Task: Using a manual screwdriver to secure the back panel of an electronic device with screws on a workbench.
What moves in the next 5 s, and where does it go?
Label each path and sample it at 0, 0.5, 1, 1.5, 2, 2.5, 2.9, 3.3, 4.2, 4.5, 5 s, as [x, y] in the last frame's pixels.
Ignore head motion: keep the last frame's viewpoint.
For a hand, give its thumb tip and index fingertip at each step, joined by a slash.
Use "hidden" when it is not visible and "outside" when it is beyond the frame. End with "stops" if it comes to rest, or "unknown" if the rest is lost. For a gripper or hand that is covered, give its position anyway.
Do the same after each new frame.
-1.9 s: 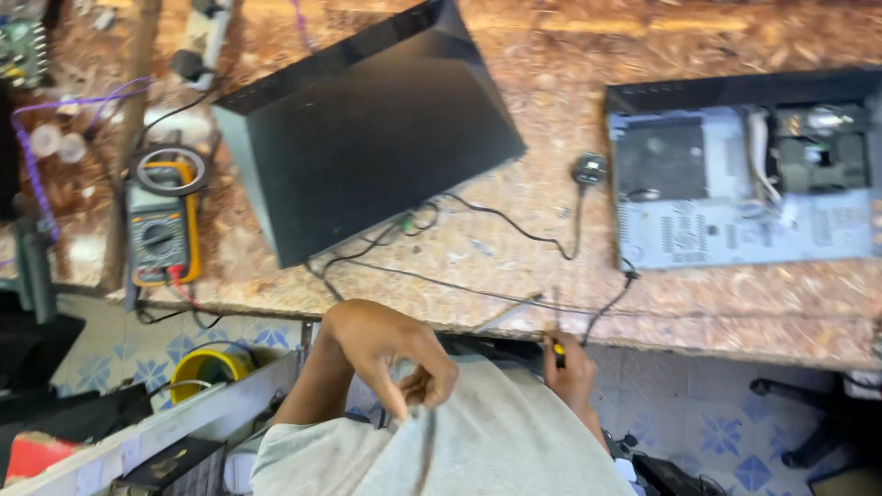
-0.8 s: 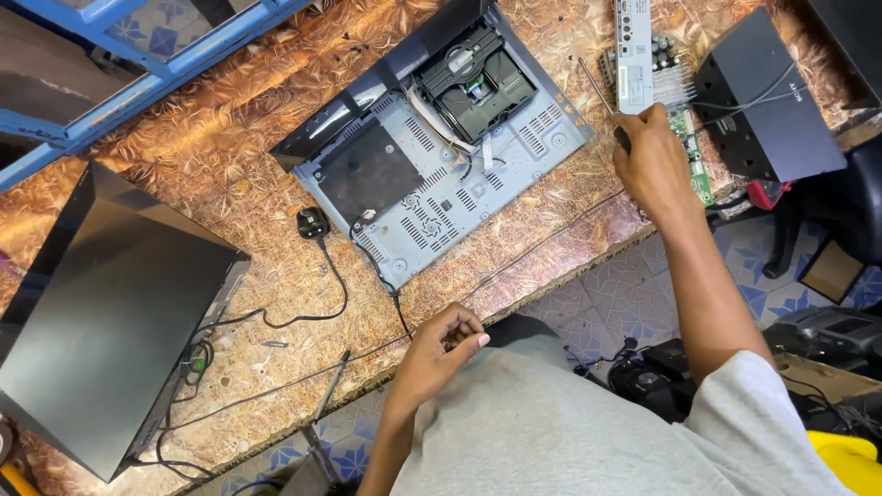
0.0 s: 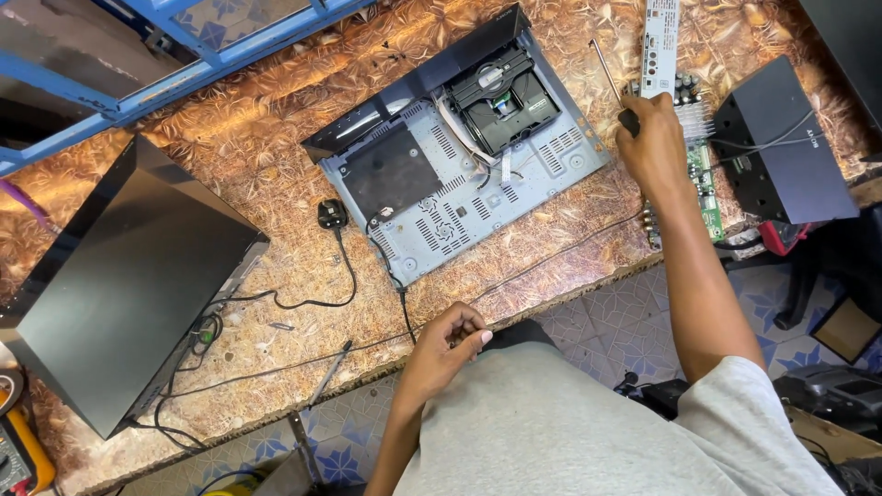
yellow and black screwdriver: [619, 101] [600, 181] [523, 257] [458, 283] [352, 371] [281, 467] [274, 484] [288, 463] [320, 426] [325, 423] [325, 399]
left hand: [489, 333]/[486, 333] [469, 185]/[488, 178] [450, 180]/[461, 170] [389, 217]/[394, 203] [302, 302]/[306, 287] [216, 406]/[225, 390] [224, 416]/[234, 409] [226, 404]/[236, 402] [264, 368]/[274, 371] [268, 373]/[275, 374] [245, 362]/[261, 341]
right hand: [627, 133]/[628, 98] [608, 218]/[607, 183] [537, 294]/[532, 259] [477, 319]/[468, 284] [374, 401]/[356, 370] [300, 495]/[285, 465] outside/[280, 478] [301, 493]/[294, 459] [343, 450]/[325, 422] [347, 445]/[328, 418] [342, 420]/[325, 394]

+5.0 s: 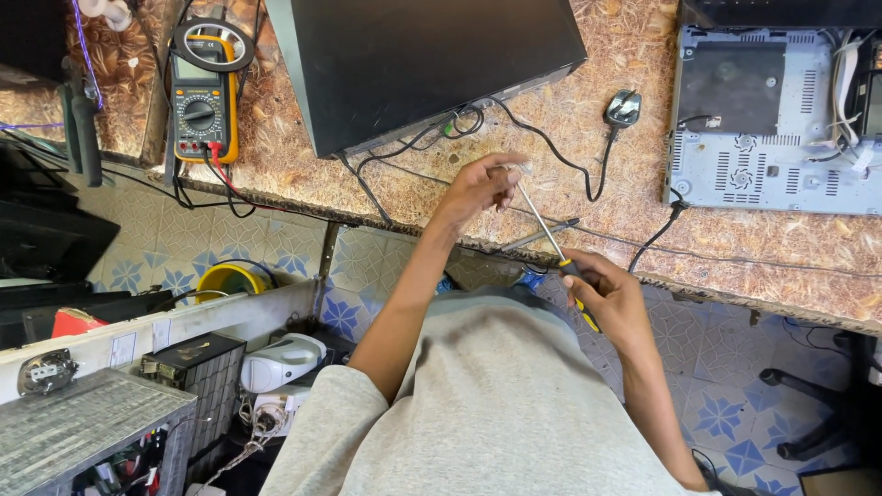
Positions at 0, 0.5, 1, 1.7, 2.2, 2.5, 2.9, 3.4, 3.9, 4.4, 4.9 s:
yellow and black screwdriver: [561, 255] [586, 162] [572, 161] [596, 172] [707, 223] [773, 197] [789, 54] outside outside stops
closed black DVD player: [420, 58] [416, 57] [416, 51] [419, 50] [388, 48] [383, 49] [413, 45] [431, 35] [458, 39] [475, 20] [478, 21]
left hand: [515, 173]/[524, 164] [538, 87]/[531, 43] [540, 86]/[532, 43] [553, 75]/[536, 45] outside outside outside outside outside outside outside
right hand: [566, 283]/[564, 250] [590, 192]/[594, 165] [577, 190]/[579, 164] [598, 201]/[601, 177] [693, 255]/[710, 229] [779, 225]/[779, 197] [809, 81]/[812, 41] outside outside outside outside

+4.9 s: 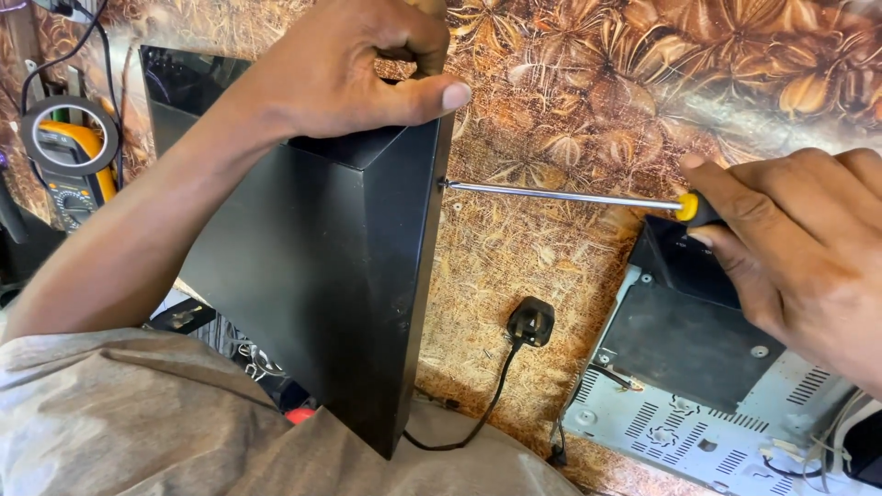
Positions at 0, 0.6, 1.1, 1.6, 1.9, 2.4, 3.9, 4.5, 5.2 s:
yellow and black screwdriver: [655, 204] [646, 223] [652, 237] [659, 246] [659, 252] [654, 241] [641, 236] stops
closed black DVD player: [303, 237] [300, 239] [301, 252] [312, 255] [313, 253] [310, 255] [303, 253] stops
left hand: [459, 97]/[401, 95] [467, 96]/[393, 90] [474, 109]/[397, 100] [495, 121]/[422, 109] [498, 121]/[427, 114] [497, 123]/[422, 114] [492, 116]/[413, 105] [497, 120]/[420, 108] [495, 112]/[416, 101]
right hand: [702, 232]/[692, 156] [695, 252]/[677, 176] [692, 277]/[710, 236] [712, 265]/[718, 261] [685, 291]/[748, 258] [681, 294]/[726, 238] [685, 266]/[702, 263] [657, 306]/[714, 221] [680, 264]/[673, 242]

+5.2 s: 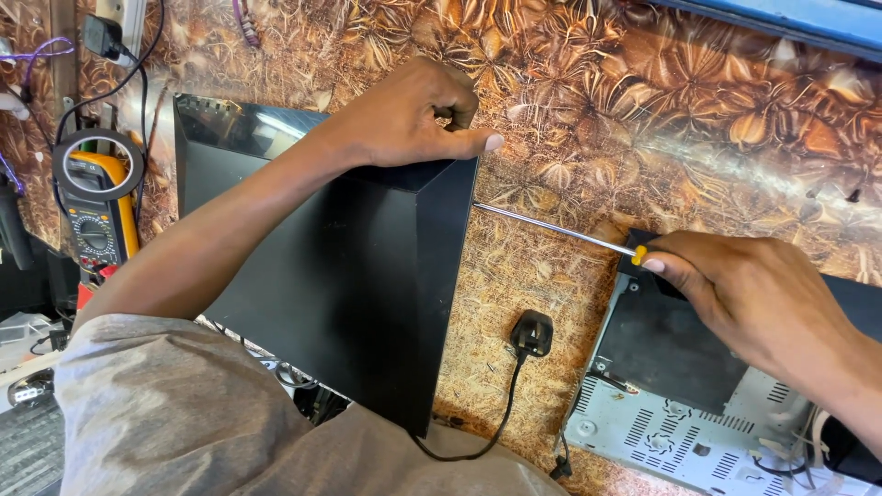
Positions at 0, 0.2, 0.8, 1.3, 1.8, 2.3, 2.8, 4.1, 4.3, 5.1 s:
yellow and black screwdriver: [616, 248] [615, 254] [620, 244] [615, 242] [614, 234] [616, 234] [615, 242] outside outside [147, 486]
closed black DVD player: [331, 256] [332, 257] [333, 255] [330, 254] [329, 252] [330, 254] [339, 242] [341, 233] stops
left hand: [496, 142]/[430, 134] [498, 146]/[430, 136] [500, 146]/[436, 138] [496, 144]/[432, 135] [494, 140]/[430, 133] [495, 142]/[436, 138] [509, 130]/[447, 123] outside/[254, 488] outside/[209, 493] [15, 454]/[39, 438]
right hand: [654, 269]/[648, 253] [636, 305]/[671, 241] [646, 285]/[671, 244] [637, 279]/[661, 243] [640, 273]/[665, 233] [631, 267]/[643, 227] [640, 264]/[636, 264] outside outside outside/[152, 482]

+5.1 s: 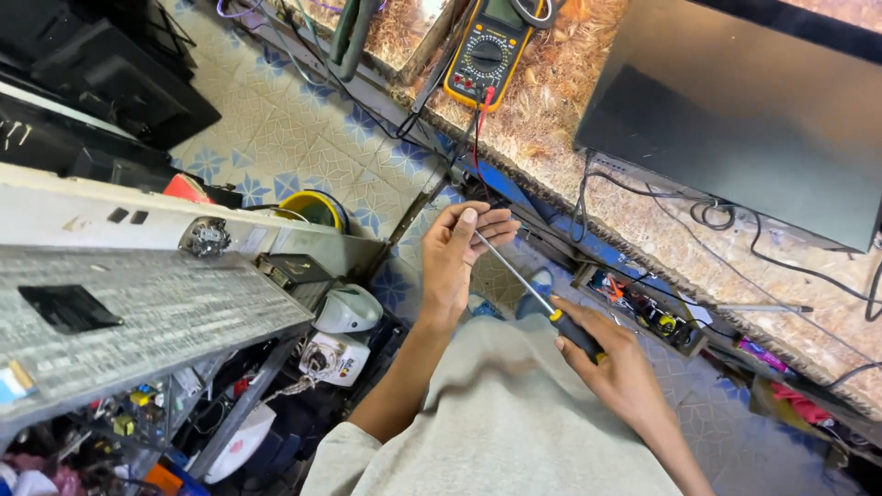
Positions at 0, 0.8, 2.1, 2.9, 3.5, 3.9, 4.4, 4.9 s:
yellow and black screwdriver: [546, 304] [549, 176] [589, 146] [696, 264] [781, 309] [559, 199] [539, 167] [548, 157]
closed black DVD player: [751, 117] [751, 117] [737, 114] [762, 75] [765, 133] [760, 125] [754, 128] [760, 122]
left hand: [471, 213]/[486, 209] [506, 35]/[528, 36] outside outside/[646, 10] [688, 35]/[679, 84] [689, 47]/[671, 97] [675, 63]/[665, 100] [673, 64]/[665, 100]
right hand: [558, 345]/[554, 301] [551, 208]/[550, 179] [561, 143]/[572, 145] [669, 231]/[672, 236] [765, 276]/[764, 287] [525, 188]/[559, 192] [489, 179]/[531, 183] [499, 170]/[539, 172]

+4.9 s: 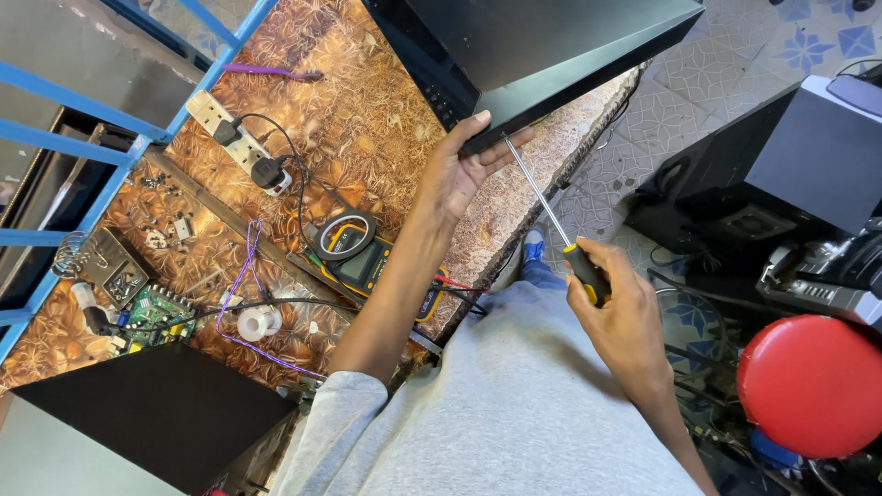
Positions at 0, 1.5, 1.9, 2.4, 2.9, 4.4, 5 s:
yellow and black screwdriver: [562, 231] [548, 248] stops
left hand: [485, 118]/[506, 123] [489, 138]/[510, 139] [491, 140]/[511, 143] [489, 139]/[509, 142] [487, 142]/[507, 146] stops
right hand: [573, 280]/[579, 240] [565, 260]/[548, 279] [554, 266]/[544, 279] [553, 269]/[545, 280] [550, 270]/[546, 275] [564, 254]/[537, 278] [558, 251]/[535, 270]

